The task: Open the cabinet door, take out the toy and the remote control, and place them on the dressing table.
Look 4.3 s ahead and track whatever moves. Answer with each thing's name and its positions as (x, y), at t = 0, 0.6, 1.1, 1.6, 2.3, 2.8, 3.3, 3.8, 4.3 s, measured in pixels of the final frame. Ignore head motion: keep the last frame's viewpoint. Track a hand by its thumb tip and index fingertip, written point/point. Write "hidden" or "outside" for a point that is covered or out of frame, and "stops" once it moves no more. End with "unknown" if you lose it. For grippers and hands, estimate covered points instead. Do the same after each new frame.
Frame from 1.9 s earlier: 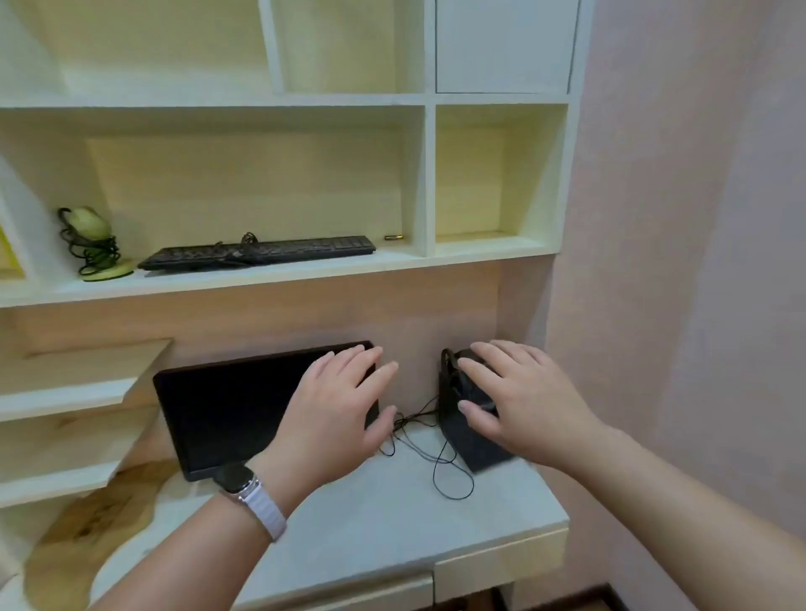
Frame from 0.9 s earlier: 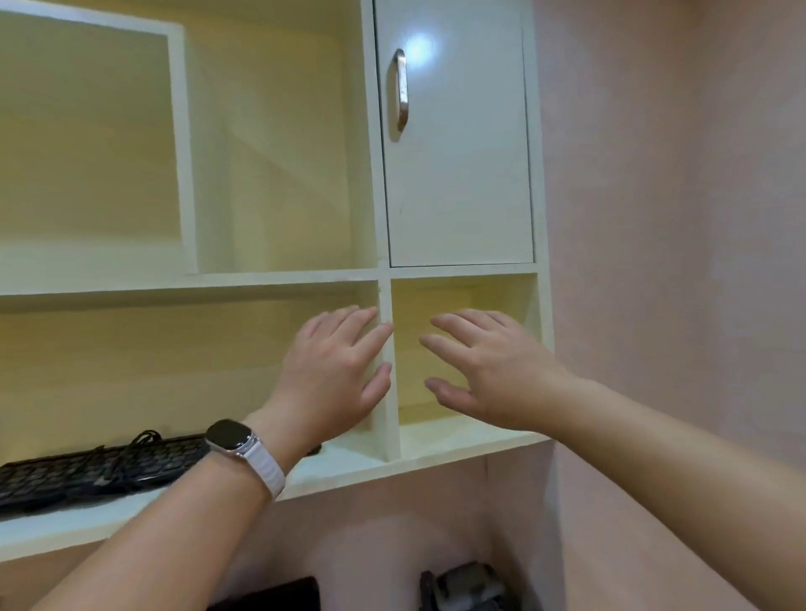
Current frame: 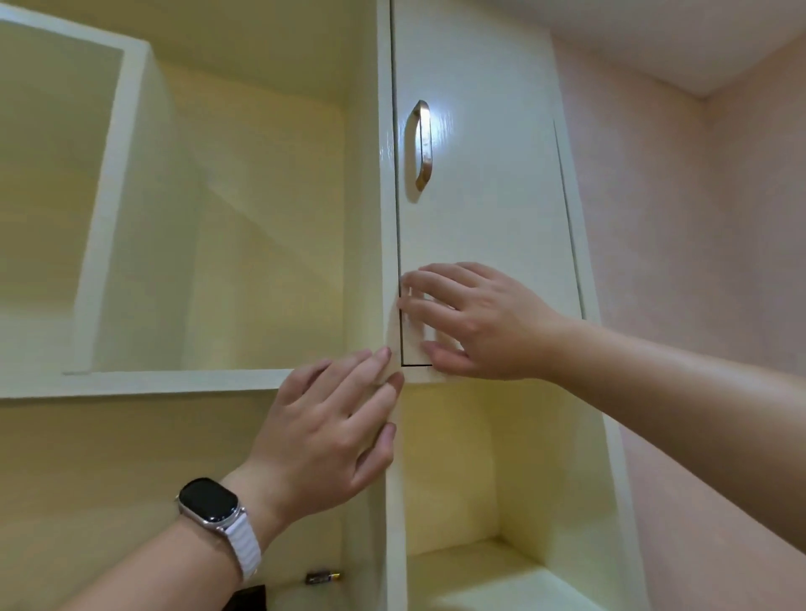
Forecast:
cream cabinet door with metal handle: (485, 189) (492, 205) (530, 178) (533, 173) (660, 126) (682, 148) (647, 189) stops
left hand: (387, 420)/(393, 379) (388, 420)/(392, 381) (397, 416)/(394, 379) (408, 414)/(412, 375) (440, 424)/(435, 377) (455, 418)/(438, 378) (469, 367)/(454, 349) (460, 339)/(447, 332) (434, 333)/(419, 329)
right hand: (421, 335)/(409, 299) (429, 196)/(434, 183) (468, 179)/(450, 135) (464, 186)/(463, 174) (684, 246)/(698, 228) (777, 240)/(772, 215) (616, 325)/(618, 292) (470, 338)/(479, 323) (462, 341)/(466, 325)

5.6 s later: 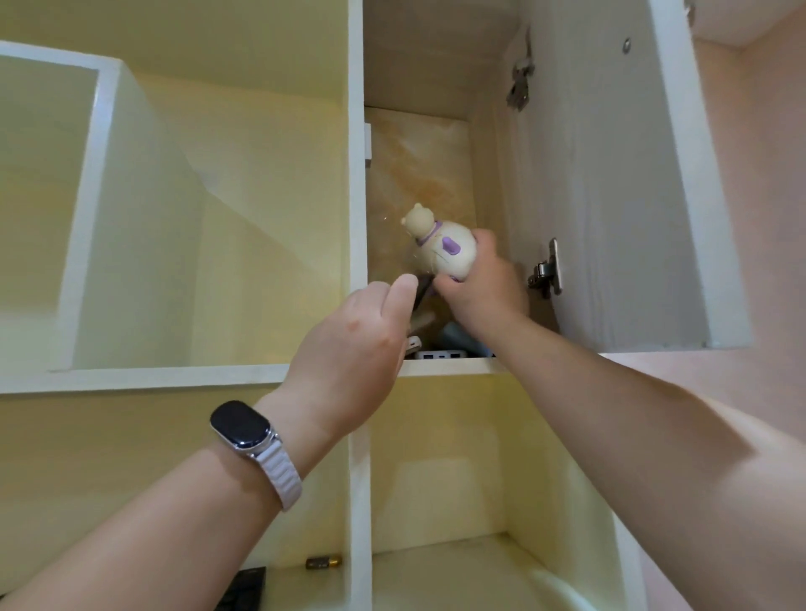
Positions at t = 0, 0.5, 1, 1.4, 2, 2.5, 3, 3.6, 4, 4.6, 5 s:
white and purple toy bubble gun: (445, 249) (448, 214) (455, 265) (610, 489) hidden hidden hidden hidden hidden hidden hidden
black remote control with colored buttons: (421, 292) (416, 323) (357, 370) (363, 584) hidden hidden hidden hidden hidden hidden hidden
left hand: (388, 332)/(400, 296) (369, 364)/(364, 342) (332, 411)/(329, 393) outside unknown
right hand: (441, 276)/(463, 244) (435, 254)/(478, 194) (445, 320)/(515, 232) outside/(762, 490) unknown

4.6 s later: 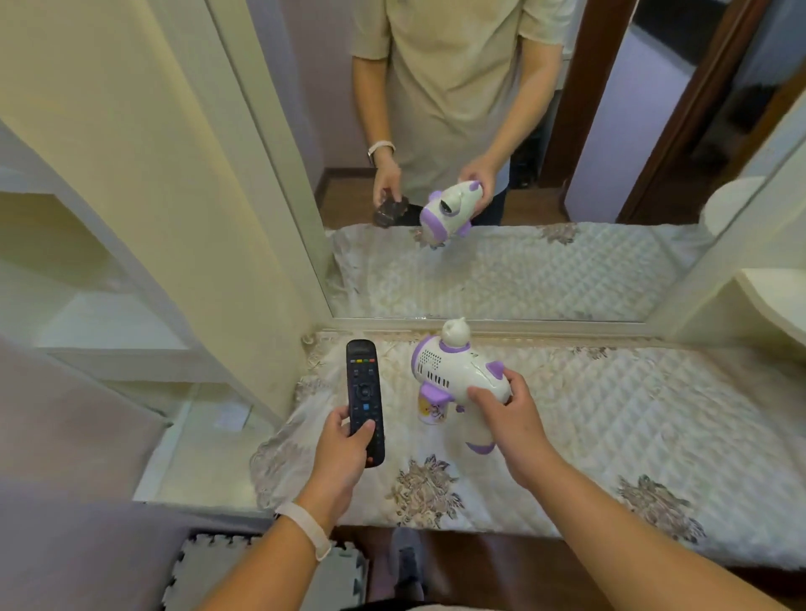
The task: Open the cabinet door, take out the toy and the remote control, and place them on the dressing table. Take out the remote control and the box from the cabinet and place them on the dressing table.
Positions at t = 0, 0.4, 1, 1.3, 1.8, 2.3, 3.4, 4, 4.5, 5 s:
white and purple toy bubble gun: (458, 373) (420, 349) (405, 345) (411, 351) (422, 350) (422, 350) hidden hidden hidden hidden
black remote control with colored buttons: (365, 399) (344, 369) (343, 350) (345, 354) (376, 352) (376, 352) hidden hidden hidden hidden
left hand: (368, 424)/(362, 411) (353, 398)/(350, 389) (348, 389)/(352, 377) (347, 394)/(345, 376) (359, 405)/(341, 393) (323, 512)/(284, 488) unknown
right hand: (474, 391)/(487, 370) (433, 362)/(439, 356) (421, 347)/(423, 351) (438, 357)/(435, 355) (452, 347)/(447, 338) (369, 440)/(346, 417) unknown

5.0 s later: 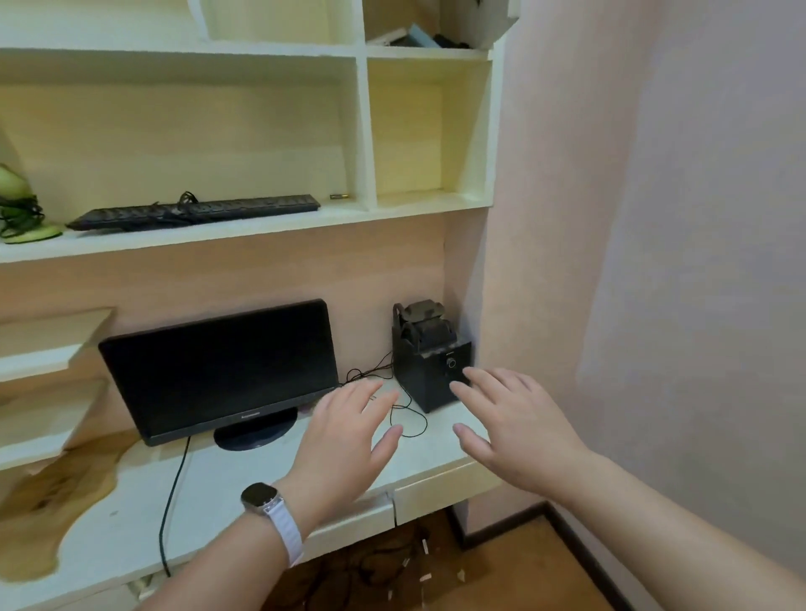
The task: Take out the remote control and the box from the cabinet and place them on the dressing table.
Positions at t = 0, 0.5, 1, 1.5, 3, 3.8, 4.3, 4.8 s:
white remote control with black label: hidden hidden hidden hidden (412, 9) (405, 18) (408, 25) (386, 12)
light blue box: (422, 37) (422, 37) (422, 37) (422, 37) (420, 27) outside outside outside
left hand: (397, 428)/(394, 395) (355, 275)/(357, 253) (384, 143)/(384, 119) (407, 26)/(402, 13) outside/(392, 3) outside outside (383, 29)/(370, 11)
right hand: (460, 427)/(460, 393) (406, 286)/(414, 266) (413, 129)/(422, 108) (423, 34)/(428, 20) (429, 31)/(434, 34) (442, 8)/outside (439, 7)/outside (442, 14)/outside

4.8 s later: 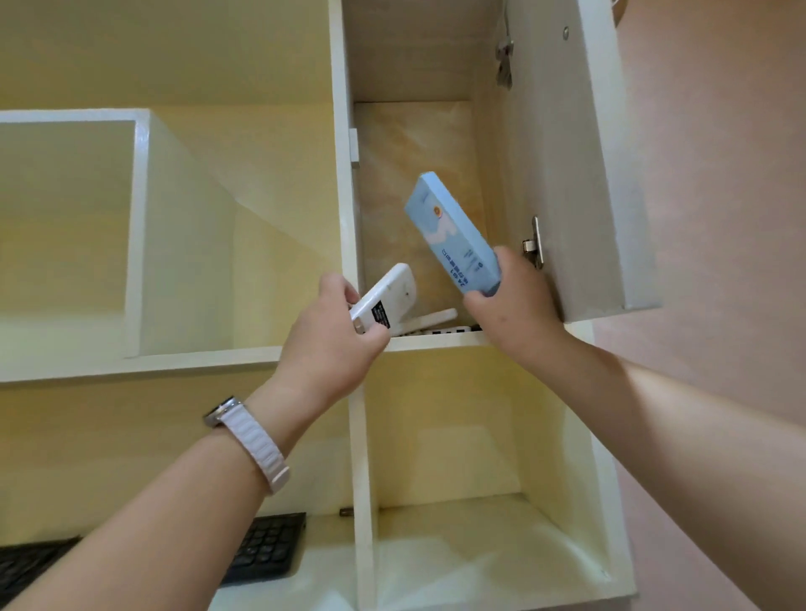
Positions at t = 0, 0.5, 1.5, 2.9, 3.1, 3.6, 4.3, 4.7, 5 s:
white remote control with black label: (383, 302) (356, 363) outside hidden hidden hidden hidden hidden hidden
light blue box: (452, 237) (467, 306) hidden hidden hidden hidden hidden hidden hidden
left hand: (378, 322)/(358, 304) (376, 383)/(363, 364) outside unknown
right hand: (476, 291)/(481, 269) (489, 376)/(501, 367) unknown

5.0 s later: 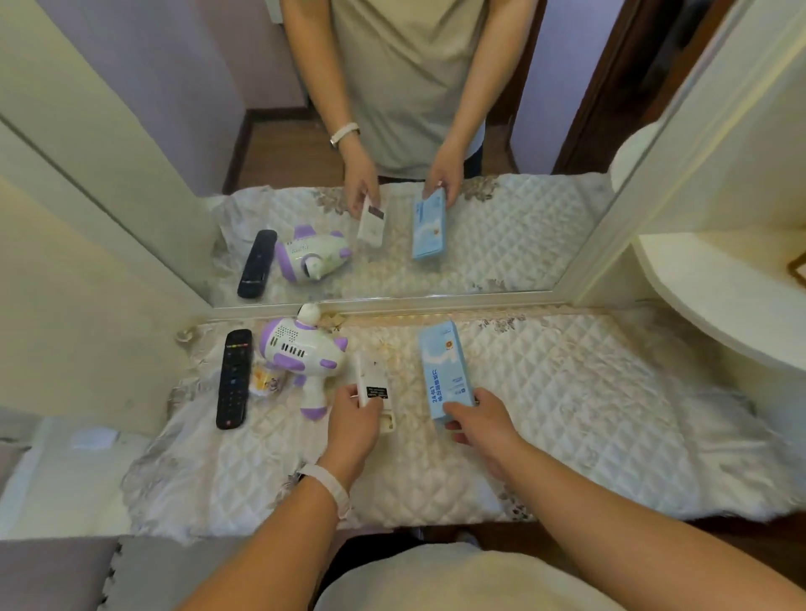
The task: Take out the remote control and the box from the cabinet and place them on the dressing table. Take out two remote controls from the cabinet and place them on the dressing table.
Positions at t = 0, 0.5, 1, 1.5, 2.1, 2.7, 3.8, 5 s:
white remote control with black label: (374, 389) (389, 364) (386, 359) (378, 351) (378, 351) (378, 351) hidden hidden
light blue box: (445, 372) (432, 363) (435, 361) (417, 352) (417, 352) (417, 352) hidden hidden
left hand: (378, 398)/(369, 389) (380, 366)/(379, 355) (391, 381)/(368, 348) (395, 381)/(386, 355) (345, 527)/(315, 498) outside unknown
right hand: (449, 407)/(453, 398) (427, 369)/(431, 375) (428, 372)/(442, 372) (433, 361)/(437, 350) (376, 480)/(359, 448) outside unknown

